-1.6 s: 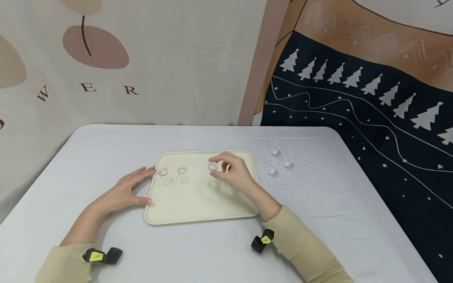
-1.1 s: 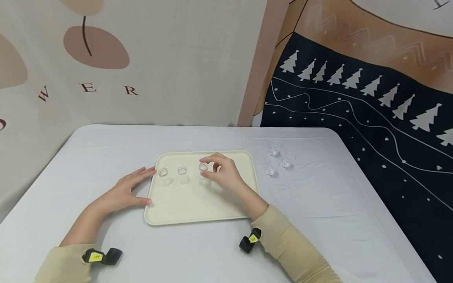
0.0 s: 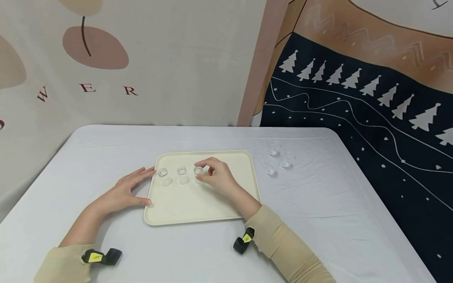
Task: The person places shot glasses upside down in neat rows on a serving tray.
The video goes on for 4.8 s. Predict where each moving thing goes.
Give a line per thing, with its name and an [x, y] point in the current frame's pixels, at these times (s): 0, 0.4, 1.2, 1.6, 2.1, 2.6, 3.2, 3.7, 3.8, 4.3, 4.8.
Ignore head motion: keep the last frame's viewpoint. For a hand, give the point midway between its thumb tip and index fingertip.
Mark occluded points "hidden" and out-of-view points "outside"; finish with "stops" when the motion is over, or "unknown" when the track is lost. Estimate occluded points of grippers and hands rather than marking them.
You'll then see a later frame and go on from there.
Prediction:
right hand: [189, 171] [194, 169] [232, 165] [252, 162] [275, 155] [287, 154] [286, 159] [280, 163] stops

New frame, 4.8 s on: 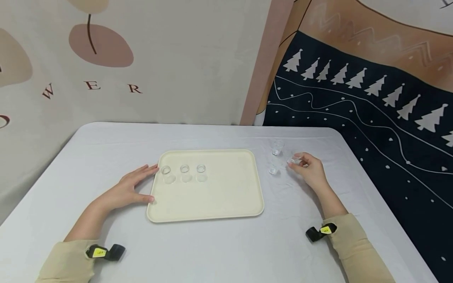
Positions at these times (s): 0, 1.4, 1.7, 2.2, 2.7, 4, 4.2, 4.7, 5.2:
clear shot glass: [292, 158] [273, 159] [263, 161] [246, 163] [232, 166] [219, 170] [218, 171] stops
right hand: [286, 161] [266, 161] [257, 164] [243, 165] [230, 162] [210, 166] [208, 167] [206, 169] [215, 167]

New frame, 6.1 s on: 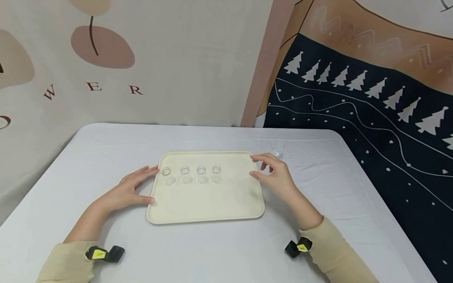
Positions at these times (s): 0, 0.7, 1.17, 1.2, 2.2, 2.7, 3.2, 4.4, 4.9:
clear shot glass: [275, 168] [275, 168] [275, 168] [275, 168] [276, 169] [276, 168] [277, 166] [267, 159] [258, 162]
right hand: [244, 165] [264, 156] [268, 160] [268, 160] [267, 171] [268, 172] [268, 169] [264, 162] [255, 162]

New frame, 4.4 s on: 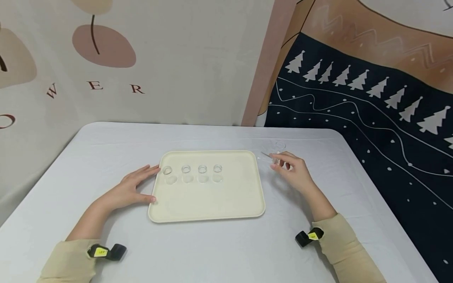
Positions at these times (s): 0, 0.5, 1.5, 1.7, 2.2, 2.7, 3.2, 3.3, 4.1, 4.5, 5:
clear shot glass: [268, 159] [259, 162] [239, 168] [236, 169] [234, 172] stops
right hand: [265, 161] [256, 162] [230, 164] [227, 166] [225, 168] [224, 170] [230, 167] [232, 166] [258, 156] [271, 152] [283, 147]

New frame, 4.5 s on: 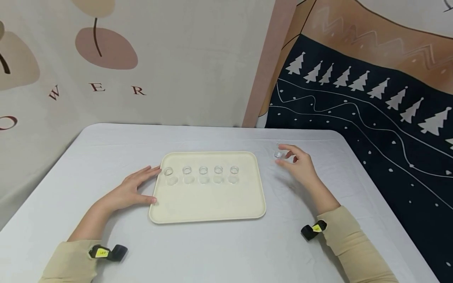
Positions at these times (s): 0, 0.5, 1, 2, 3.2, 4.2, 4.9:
clear shot glass: [280, 150] [280, 150] [280, 150] [280, 150] [277, 152] [267, 160] [252, 170]
right hand: [272, 153] [283, 148] [278, 149] [272, 153] [269, 155] [260, 156] [244, 166]

